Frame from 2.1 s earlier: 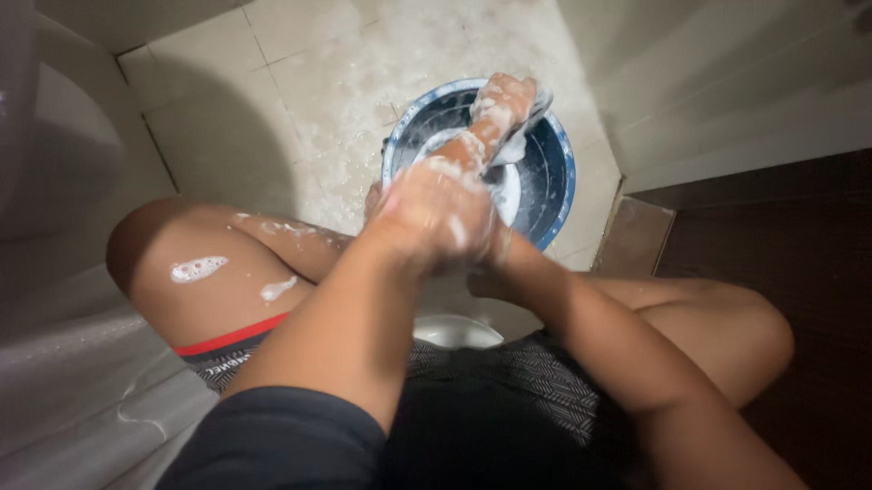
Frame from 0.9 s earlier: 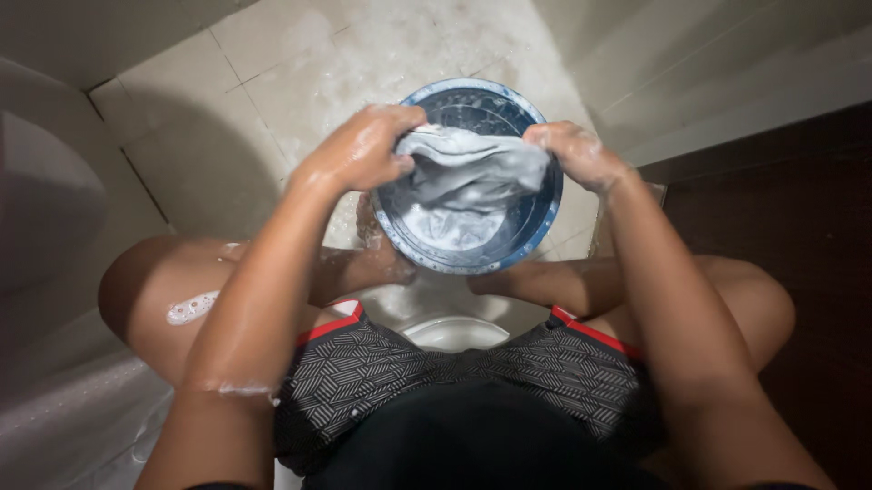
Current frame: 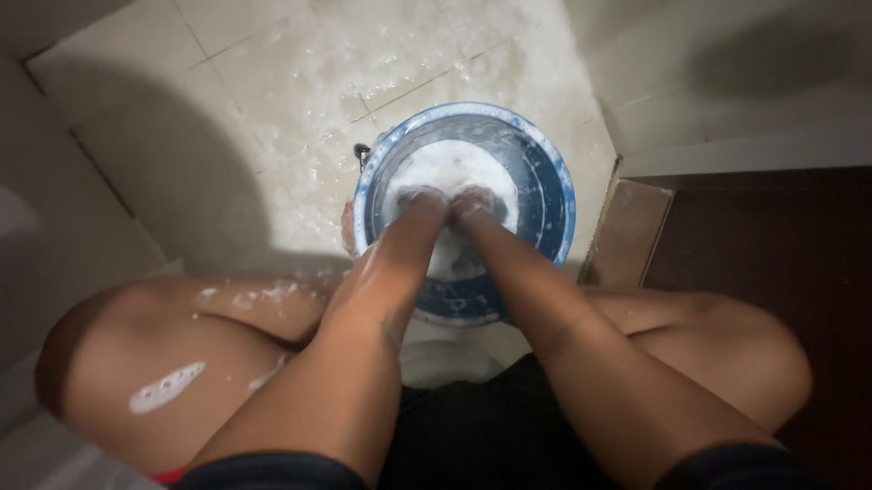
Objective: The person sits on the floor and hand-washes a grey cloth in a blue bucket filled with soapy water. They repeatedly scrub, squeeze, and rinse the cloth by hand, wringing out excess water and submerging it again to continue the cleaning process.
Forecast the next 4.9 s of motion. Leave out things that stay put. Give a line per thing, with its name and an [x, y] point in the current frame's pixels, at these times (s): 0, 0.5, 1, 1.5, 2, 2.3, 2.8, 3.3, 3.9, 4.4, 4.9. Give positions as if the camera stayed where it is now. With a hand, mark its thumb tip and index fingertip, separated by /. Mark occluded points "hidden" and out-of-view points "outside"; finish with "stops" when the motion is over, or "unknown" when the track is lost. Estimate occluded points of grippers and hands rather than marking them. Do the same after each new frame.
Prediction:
grey cloth: [451, 234] [450, 226] [484, 161] [478, 162] [477, 203] [480, 215] [440, 194] [468, 230] [468, 211] [459, 200] [479, 193]
left hand: [435, 225]/[433, 207] [439, 223]/[428, 206] [473, 158]/[470, 135] [411, 81]/[425, 84] [471, 146]/[486, 148] [482, 166]/[486, 165] [398, 122]/[422, 115] [482, 164]/[497, 174] [453, 178]/[458, 165] [462, 149]/[480, 149] [471, 150]/[489, 162]
right hand: [453, 212]/[459, 202] [442, 209]/[454, 196] [516, 167]/[513, 151] [555, 180]/[540, 134] [489, 159]/[494, 152] [504, 132]/[507, 151] [478, 214]/[470, 184] [481, 171]/[492, 169] [472, 174]/[479, 184] [444, 209]/[461, 190] [512, 131]/[525, 135]

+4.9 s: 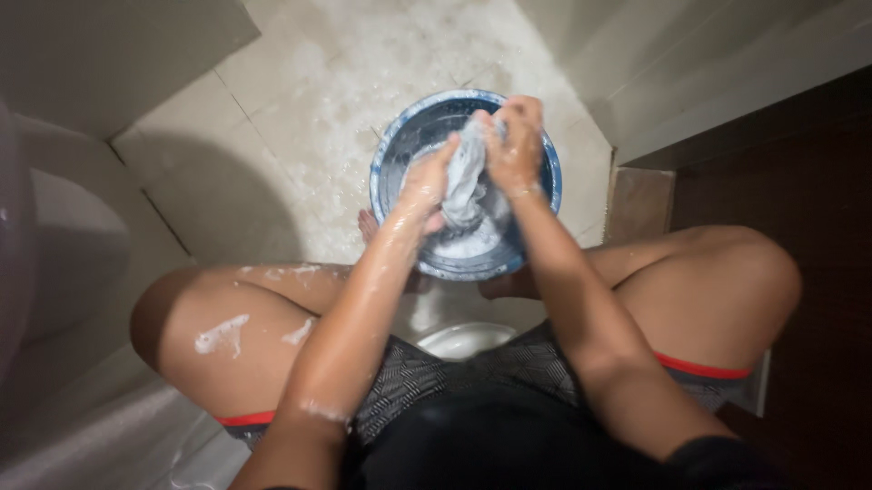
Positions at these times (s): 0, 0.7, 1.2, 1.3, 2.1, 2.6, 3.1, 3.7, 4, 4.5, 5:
grey cloth: [465, 174] [423, 167] [461, 155] [454, 161] [438, 162] [465, 172] [452, 174] [453, 192] [453, 179] [432, 157] [457, 204]
left hand: [452, 137]/[470, 149] [407, 126]/[407, 125] [427, 157]/[441, 149] [428, 141]/[442, 136] [404, 106]/[407, 124] [450, 164]/[462, 168] [440, 152]/[436, 148] [451, 137]/[456, 164] [451, 134]/[463, 153] [390, 110]/[403, 110] [452, 166]/[460, 187]
right hand: [483, 118]/[495, 121] [476, 181]/[475, 187] [489, 137]/[481, 106] [477, 149]/[474, 112] [464, 170]/[465, 153] [472, 129]/[472, 141] [482, 139]/[491, 142] [438, 152]/[445, 151] [455, 135]/[460, 139] [468, 164]/[463, 136] [453, 148]/[459, 151]

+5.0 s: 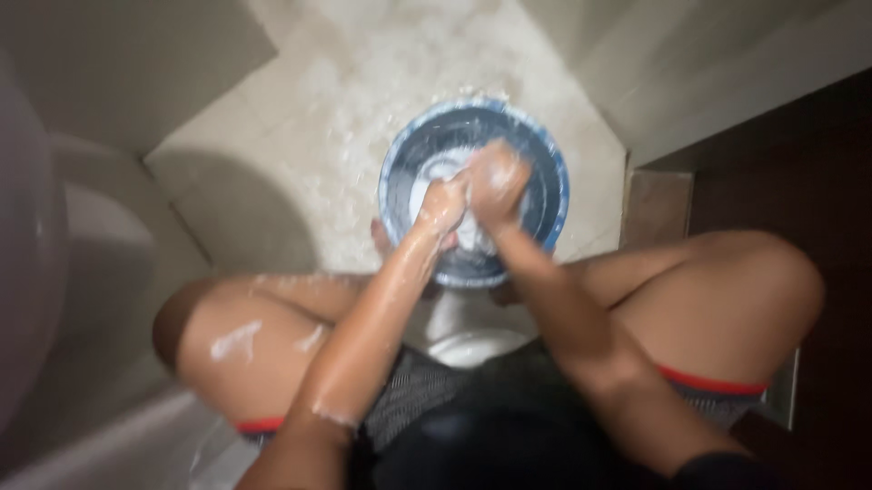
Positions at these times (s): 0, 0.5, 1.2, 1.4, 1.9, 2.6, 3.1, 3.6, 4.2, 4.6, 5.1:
grey cloth: [469, 211] [469, 165] [431, 176] [446, 172] [457, 197] [448, 164] [449, 211] [420, 162] [475, 208] [470, 196] [456, 187]
left hand: [464, 174]/[473, 194] [466, 193]/[460, 188] [379, 129]/[397, 133] [428, 142]/[446, 148] [470, 170]/[473, 196] [399, 141]/[401, 145] [470, 184]/[469, 178] [396, 117]/[397, 113] [472, 176]/[481, 184] [472, 187]/[461, 180] [436, 158]/[434, 167]
right hand: [463, 156]/[468, 159] [484, 96]/[503, 124] [486, 183]/[474, 178] [454, 184]/[439, 166] [495, 150]/[478, 154] [491, 167]/[477, 151] [456, 168]/[458, 176] [461, 194]/[457, 189] [479, 152]/[475, 158] [489, 130]/[502, 157] [487, 193]/[484, 189]

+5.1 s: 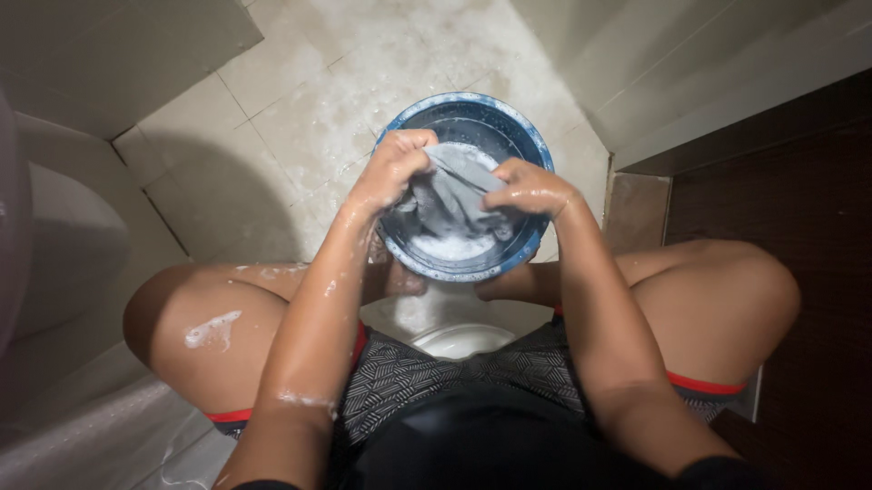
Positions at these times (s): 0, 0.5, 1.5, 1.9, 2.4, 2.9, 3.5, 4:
grey cloth: [452, 188] [466, 202] [449, 176] [469, 204] [444, 184] [432, 174] [438, 188] [419, 180]
left hand: [434, 158]/[432, 168] [468, 168]/[478, 183] [411, 134]/[430, 141] [464, 184]/[469, 183] [451, 149]/[460, 146] [376, 117]/[396, 129] [431, 131]/[446, 150] [411, 133]/[431, 150]
right hand: [482, 195]/[479, 192] [455, 162]/[458, 164] [501, 166]/[487, 151] [463, 152]/[469, 157] [479, 152]/[491, 154] [491, 178]/[471, 175] [458, 195]/[456, 185] [443, 187]/[438, 175]

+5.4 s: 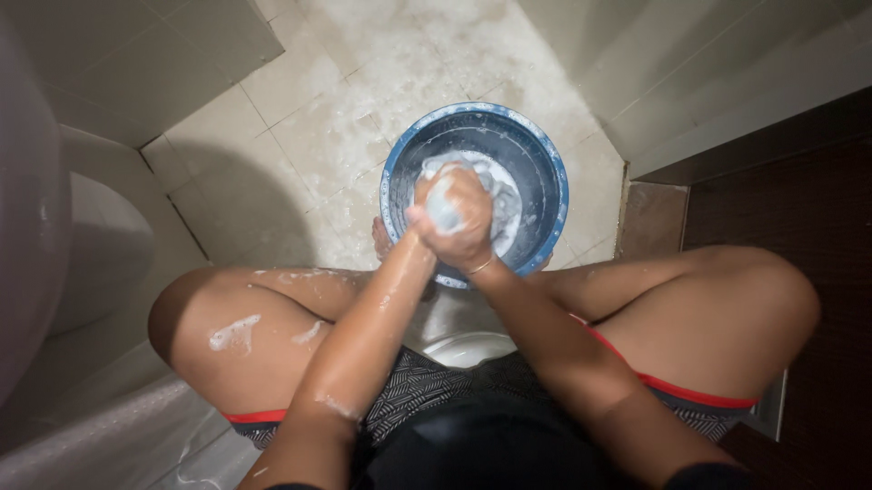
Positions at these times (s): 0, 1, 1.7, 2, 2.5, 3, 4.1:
grey cloth: [447, 204] [452, 181] [464, 202] [444, 182] [427, 200] [414, 189] [459, 200]
left hand: [441, 173]/[458, 170] [424, 151]/[437, 152] [458, 187]/[459, 185] [429, 201]/[439, 184] [416, 176]/[427, 152] [377, 122]/[388, 118] [446, 147]/[461, 162]
right hand: [438, 194]/[441, 186] [471, 197]/[452, 174] [479, 182]/[484, 175] [460, 201]/[454, 147] [461, 205]/[443, 189] [456, 228]/[451, 213] [481, 169]/[481, 168]

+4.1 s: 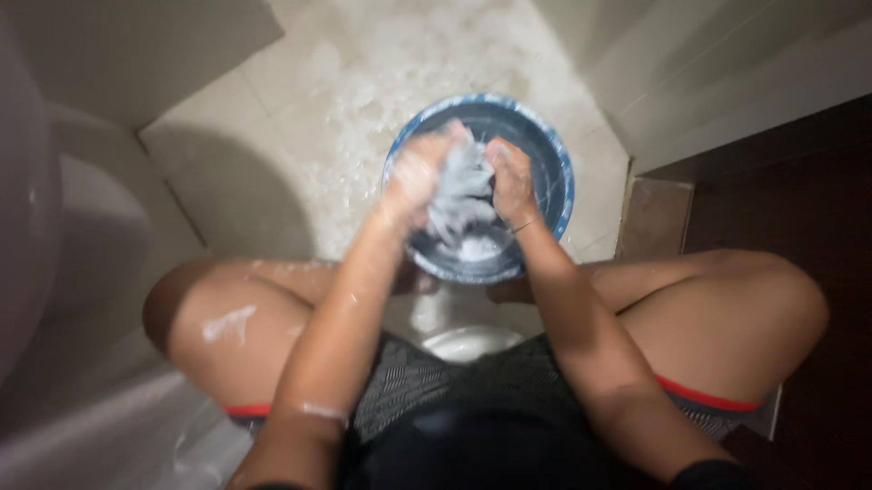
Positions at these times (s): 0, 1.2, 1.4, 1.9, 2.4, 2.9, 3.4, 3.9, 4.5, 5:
grey cloth: [461, 188] [471, 180] [476, 179] [468, 169] [466, 200] [466, 187] [458, 195] [486, 197] [450, 171] [484, 213]
left hand: [451, 133]/[465, 149] [463, 173]/[468, 166] [454, 175]/[466, 150] [432, 132]/[459, 139] [484, 167]/[496, 173] [450, 155]/[453, 164] [463, 159]/[482, 170] [484, 177]/[483, 191] [403, 115]/[425, 126] [484, 180]/[495, 184]
right hand: [484, 158]/[484, 156] [486, 147]/[487, 153] [470, 172]/[461, 173] [490, 169]/[471, 141] [454, 177]/[465, 178] [465, 171]/[467, 173] [447, 183]/[451, 179] [502, 137]/[507, 147] [482, 189]/[473, 164] [473, 168]/[485, 159]

